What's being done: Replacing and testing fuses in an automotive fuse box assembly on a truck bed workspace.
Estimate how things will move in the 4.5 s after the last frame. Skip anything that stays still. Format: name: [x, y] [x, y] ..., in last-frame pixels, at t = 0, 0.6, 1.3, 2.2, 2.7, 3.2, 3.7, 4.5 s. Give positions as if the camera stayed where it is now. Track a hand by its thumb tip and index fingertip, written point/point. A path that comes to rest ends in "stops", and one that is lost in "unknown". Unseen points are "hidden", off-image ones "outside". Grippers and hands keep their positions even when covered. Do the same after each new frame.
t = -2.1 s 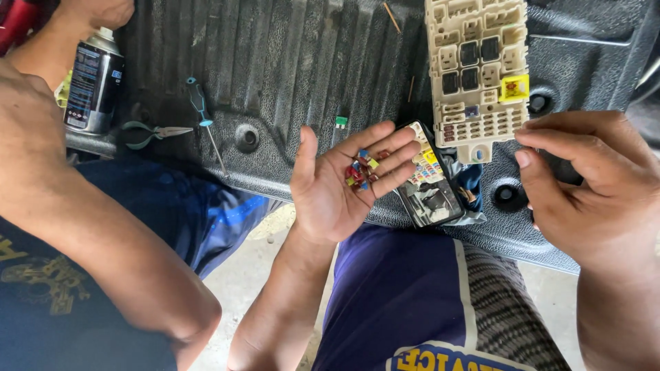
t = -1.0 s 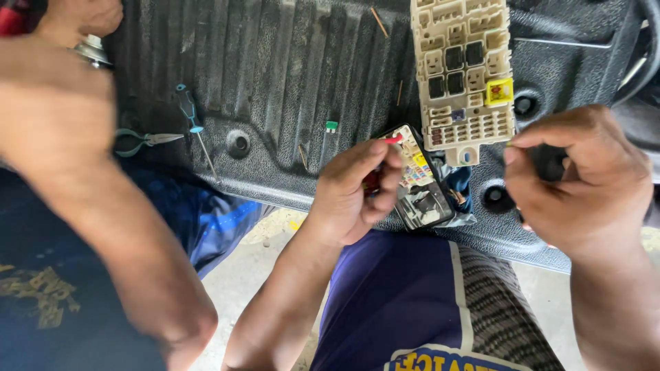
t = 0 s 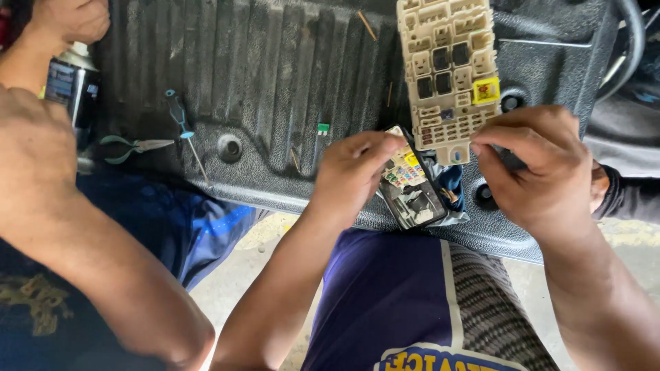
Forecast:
left hand: [392, 140]/[402, 146] [428, 106]/[407, 147] [442, 110]/[402, 149] [441, 110]/[407, 147] [440, 109]/[408, 147] [441, 112]/[406, 146] [441, 113]/[407, 150] [348, 142]/[404, 163]
right hand: [479, 141]/[480, 138] [446, 147]/[445, 142] [443, 159]/[441, 153] [447, 160]/[443, 152] [447, 153]/[439, 145] [447, 157]/[439, 148] [450, 157]/[443, 148] [483, 172]/[485, 163]

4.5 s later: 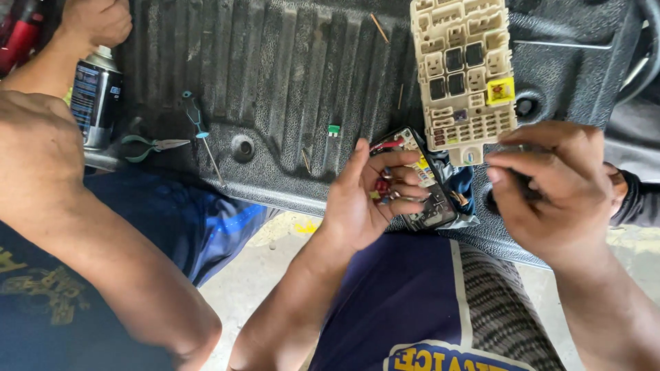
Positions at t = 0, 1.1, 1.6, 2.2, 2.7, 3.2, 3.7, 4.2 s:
handful of assorted fuses: [384, 190] [407, 209] [430, 194] hidden hidden hidden hidden hidden
red mini fuse: hidden hidden hidden [437, 184] [435, 187] [436, 188] [439, 177] [443, 137]
left hand: [357, 140]/[413, 161] [372, 157]/[448, 175] [378, 158]/[455, 176] [425, 182]/[434, 189] [424, 177]/[432, 192] [426, 180]/[430, 198] [429, 172]/[437, 189] [398, 140]/[414, 149]
right hand: [491, 169]/[493, 159] [418, 215]/[414, 203] [416, 219]/[418, 207] [447, 193]/[442, 180] [438, 194]/[442, 179] [440, 195]/[445, 186] [447, 180]/[451, 173] [450, 139]/[455, 137]

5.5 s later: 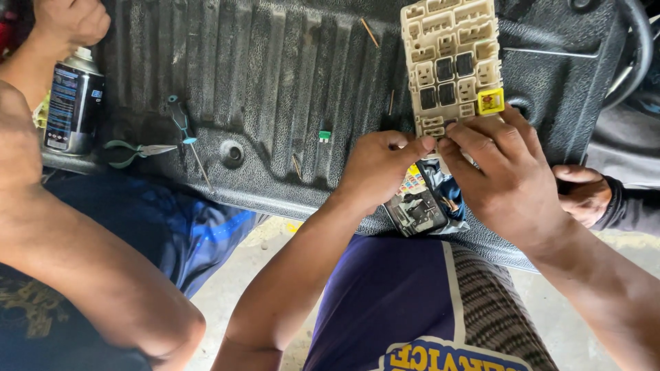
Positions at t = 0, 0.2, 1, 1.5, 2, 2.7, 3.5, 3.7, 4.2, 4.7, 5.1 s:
beige fuse box: [455, 78] [453, 77] [466, 70] [456, 76] [463, 84] stops
handful of assorted fuses: hidden hidden hidden hidden hidden [397, 204] [436, 255] [433, 245] [416, 237] hidden hidden
red mini fuse: hidden hidden hidden hidden hidden hidden hidden hidden [485, 250] [513, 200] [494, 200]
left hand: [432, 140]/[426, 156] [432, 139]/[423, 159] [429, 135]/[423, 158] [417, 132]/[396, 155] [371, 134]/[394, 146] [366, 154]/[439, 169] [426, 196]/[481, 239] [410, 186]/[472, 230] [403, 187]/[462, 221] [333, 155]/[347, 176] [363, 172]/[376, 179]
right hand: [452, 158]/[445, 141] [451, 163]/[444, 142] [461, 158]/[459, 145] [453, 153]/[445, 139] [471, 145]/[475, 131] [466, 191]/[473, 170] [459, 264]/[458, 243] [470, 258]/[470, 240] [488, 259]/[492, 246] [524, 206]/[533, 197] [484, 207]/[493, 202]

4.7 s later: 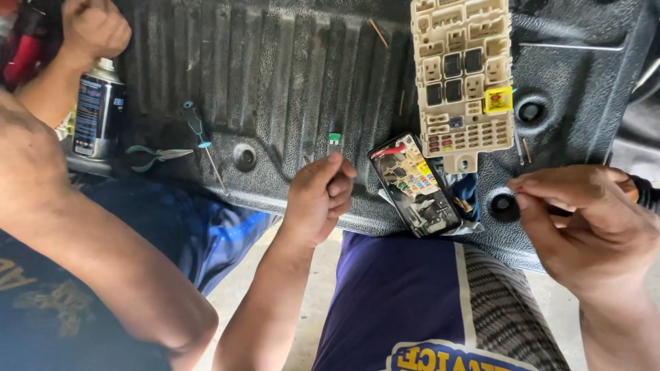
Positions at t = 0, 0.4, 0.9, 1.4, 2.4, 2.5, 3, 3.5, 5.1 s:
red mini fuse: [513, 189] [493, 189] [472, 190] [453, 190] [457, 145] hidden hidden hidden [459, 141]
left hand: [332, 154]/[347, 173] [363, 169]/[376, 176] [451, 168]/[459, 154] [448, 187]/[451, 187] [430, 137]/[411, 148] [437, 142]/[408, 143] [455, 145]/[415, 138] [458, 147]/[420, 138] [362, 126]/[408, 146]
right hand: [524, 194]/[532, 185] [483, 198]/[492, 191] [460, 160]/[460, 142] [467, 199]/[465, 180] [467, 151]/[461, 139] [468, 151]/[461, 138] [466, 150]/[473, 132] [474, 143]/[520, 82] [516, 134]/[537, 96]

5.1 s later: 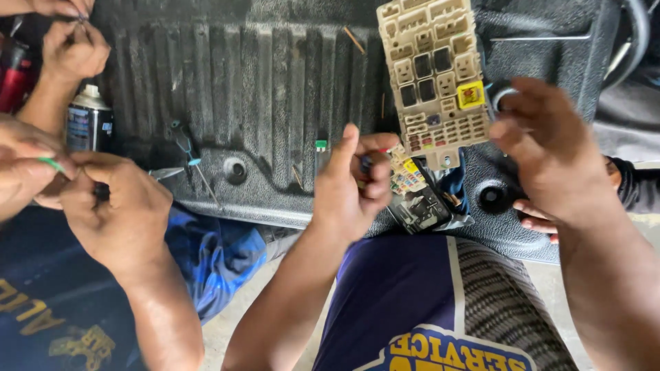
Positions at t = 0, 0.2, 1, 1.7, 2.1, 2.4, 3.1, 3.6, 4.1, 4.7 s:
handful of assorted fuses: [367, 165] [405, 205] [408, 209] [383, 190] [376, 189] [362, 177] [390, 190] [408, 201] [409, 189] hidden
dark brown mini fuse: hidden [427, 193] [450, 196] [443, 174] [437, 177] [445, 161] hidden hidden hidden hidden
left hand: [349, 133]/[393, 151] [353, 152]/[442, 166] [360, 160]/[444, 175] [389, 148]/[418, 156] [359, 146]/[409, 158] [321, 134]/[395, 139] [323, 145]/[418, 160] [347, 151]/[438, 165] [340, 152]/[433, 167] [410, 185]/[421, 188]
right hand: [499, 134]/[519, 96] [486, 179]/[496, 144] [461, 200]/[454, 188] [451, 178]/[453, 166] [448, 180]/[449, 169] [452, 165]/[457, 154] [432, 183]/[426, 168] [428, 193]/[426, 181] [414, 227]/[410, 206] [435, 200]/[444, 177]

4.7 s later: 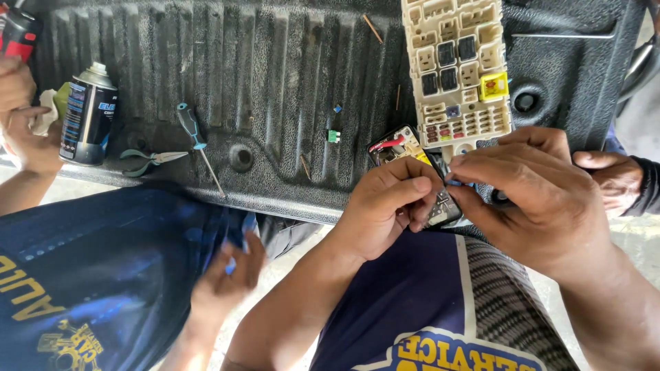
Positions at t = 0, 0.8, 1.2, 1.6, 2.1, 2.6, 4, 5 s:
handful of assorted fuses: hidden hidden hidden hidden hidden [392, 136] hidden [373, 161]
blue mini fuse: [454, 181] [447, 168] [446, 168] [451, 165] [460, 135] [450, 134] hidden [451, 134]
left hand: [422, 179]/[431, 183] [443, 179]/[442, 163] [442, 175]/[442, 166] [444, 174]/[447, 162] [411, 127]/[410, 135] [438, 127]/[406, 151] [447, 138]/[419, 151] [363, 120]/[393, 151]
right hand: [449, 194]/[460, 170] [451, 175]/[459, 154] [455, 182]/[455, 164] [455, 173]/[466, 162] [476, 134]/[473, 128] [463, 138]/[461, 127] [467, 140]/[480, 122] [522, 106]/[569, 56]

